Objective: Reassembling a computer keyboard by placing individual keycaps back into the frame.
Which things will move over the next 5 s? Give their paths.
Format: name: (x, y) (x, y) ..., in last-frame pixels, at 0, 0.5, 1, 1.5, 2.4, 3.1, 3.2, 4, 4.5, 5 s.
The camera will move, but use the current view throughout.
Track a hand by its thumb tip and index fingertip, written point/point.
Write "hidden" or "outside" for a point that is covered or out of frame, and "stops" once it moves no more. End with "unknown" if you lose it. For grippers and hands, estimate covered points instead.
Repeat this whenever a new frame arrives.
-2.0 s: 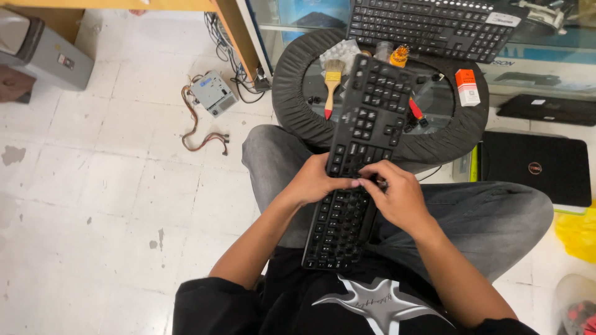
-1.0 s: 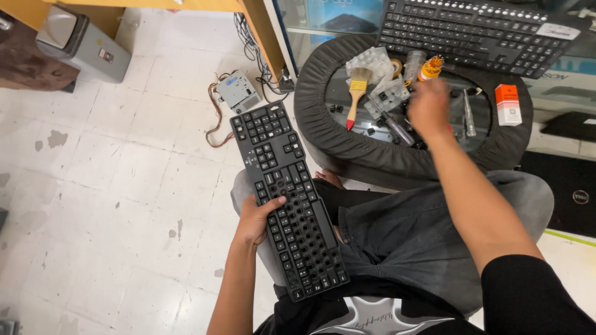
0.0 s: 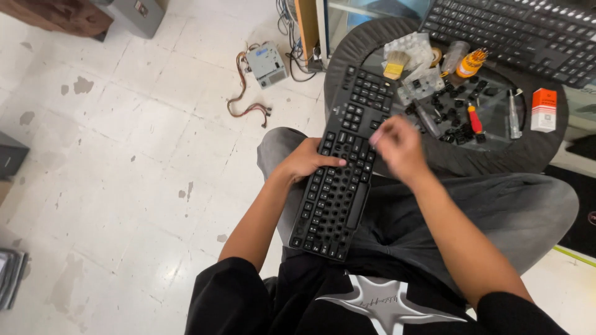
black keyboard with missing keys: (343, 163) (371, 169) (408, 198) (401, 200) (402, 195) (405, 175) stops
handful of black keycaps: (386, 116) (420, 171) (526, 200) (486, 180) (448, 185) (468, 162) (462, 154) (452, 154) (456, 143) (462, 130)
left hand: (347, 166)/(340, 156) (382, 167)/(378, 148) (439, 198)/(441, 179) (426, 175)/(423, 168) (412, 152)/(426, 148) (426, 143)/(424, 135) (427, 139)/(418, 131) (425, 172)/(429, 159) (399, 138)/(423, 142) (427, 117)/(456, 129)
right hand: (377, 137)/(378, 134) (405, 170)/(411, 156) (505, 190)/(499, 175) (476, 177)/(458, 163) (426, 180)/(430, 169) (457, 162)/(454, 152) (451, 154)/(447, 145) (441, 154)/(437, 147) (428, 161)/(425, 153) (435, 138)/(432, 134)

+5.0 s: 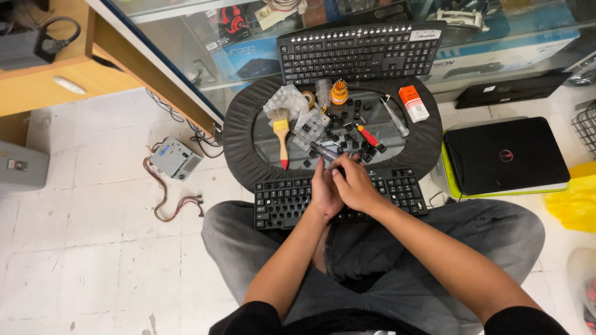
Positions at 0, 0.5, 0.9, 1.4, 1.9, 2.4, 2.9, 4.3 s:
black keyboard with missing keys: (340, 198) (340, 198) (333, 194) (321, 204) (294, 156) (335, 200) (340, 194) (333, 195)
handful of black keycaps: (339, 170) (366, 162) (388, 156) (416, 147) hidden hidden hidden (346, 198)
left hand: (319, 155)/(348, 151) (335, 148)/(343, 147) (322, 167)/(308, 167) (311, 186)/(289, 192) (270, 143)/(247, 163) (327, 181)/(301, 186) (328, 178)/(311, 175) (314, 191)/(341, 192)
right hand: (334, 171)/(331, 168) (347, 153)/(340, 151) (369, 132)/(362, 131) (420, 138)/(414, 135) outside/(587, 185) (403, 171)/(402, 169) (400, 167)/(404, 168) (355, 181)/(343, 185)

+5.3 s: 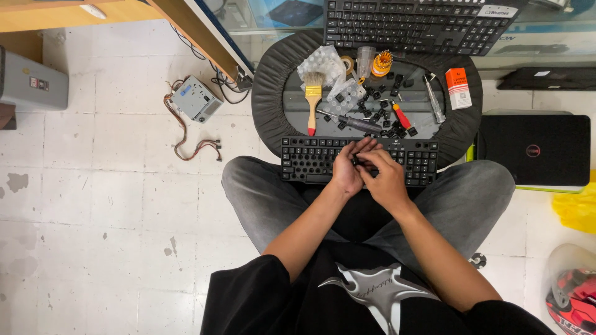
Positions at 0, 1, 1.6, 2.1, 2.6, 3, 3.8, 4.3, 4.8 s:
handful of black keycaps: (357, 161) (350, 161) (357, 155) (355, 159) (353, 168) (363, 171) (363, 172) hidden hidden
left hand: (352, 143)/(368, 138) (340, 143)/(351, 147) (344, 136)/(370, 134) (345, 136)/(367, 133) (354, 148)/(361, 155) (370, 154)/(372, 158) (370, 156)/(369, 158) (370, 158)/(368, 159) (364, 178)/(365, 186)
right hand: (356, 166)/(356, 155) (373, 159)/(376, 151) (360, 162)/(362, 149) (365, 157)/(364, 146) (370, 159)/(373, 148) (370, 160)/(374, 150) (375, 162)/(377, 150) (374, 162)/(372, 150) (373, 155)/(376, 146)

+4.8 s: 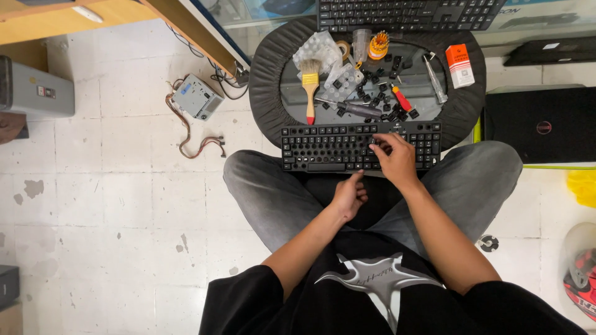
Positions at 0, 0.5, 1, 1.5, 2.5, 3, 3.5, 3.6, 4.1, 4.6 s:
black keycap: (373, 141) (373, 143) (377, 141) (377, 139) (384, 134) (374, 142) (365, 146) stops
right hand: (372, 146)/(374, 137) (371, 149)/(372, 140) (375, 147)/(377, 138) (375, 144)/(378, 137) (383, 139)/(386, 130) (373, 147)/(375, 139) (365, 151)/(364, 143) stops

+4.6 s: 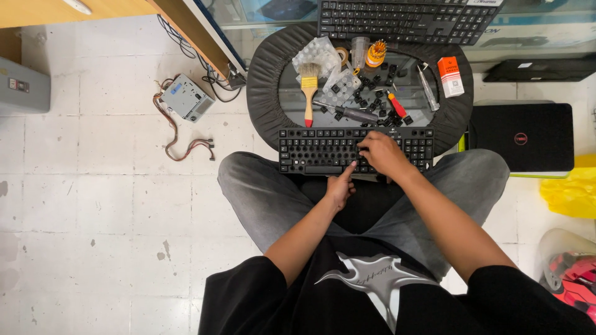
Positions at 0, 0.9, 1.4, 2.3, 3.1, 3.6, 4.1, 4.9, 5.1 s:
left hand: (358, 162)/(351, 176) (359, 163)/(353, 178) (359, 163)/(351, 178) (369, 172)/(360, 169) (360, 172)/(351, 169) (356, 161)/(353, 172) (320, 164)/(351, 170) (351, 178)/(355, 162) (352, 174)/(352, 164)
right hand: (362, 153)/(362, 149) (363, 152)/(362, 149) (363, 150)/(363, 146) (378, 143)/(369, 129) (374, 150)/(362, 133) (357, 175)/(358, 171) (360, 184)/(358, 176) (360, 182)/(358, 170) (361, 182)/(360, 168)

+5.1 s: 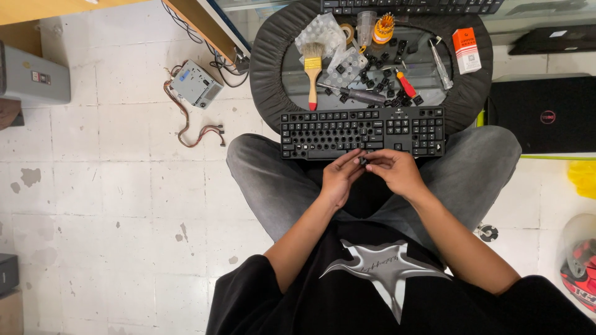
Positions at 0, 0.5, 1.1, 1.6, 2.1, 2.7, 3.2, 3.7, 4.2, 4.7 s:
black keycap: (363, 161) (364, 157) (363, 163) (373, 135) (370, 132) (373, 132) stops
left hand: (357, 161)/(358, 150) (361, 160)/(353, 151) (362, 167)/(357, 158) (358, 161)/(359, 166) (365, 149)/(359, 160) (365, 149)/(358, 161) (365, 150)/(359, 161) (365, 150)/(360, 162) (368, 154)/(366, 163) (368, 150)/(365, 166)
right hand: (367, 169)/(366, 154) (364, 170)/(366, 150) (367, 168)/(367, 159) (376, 141)/(374, 132) (375, 137)/(370, 132) (374, 136)/(373, 129) (374, 136)/(372, 130) (376, 136)/(373, 130) stops

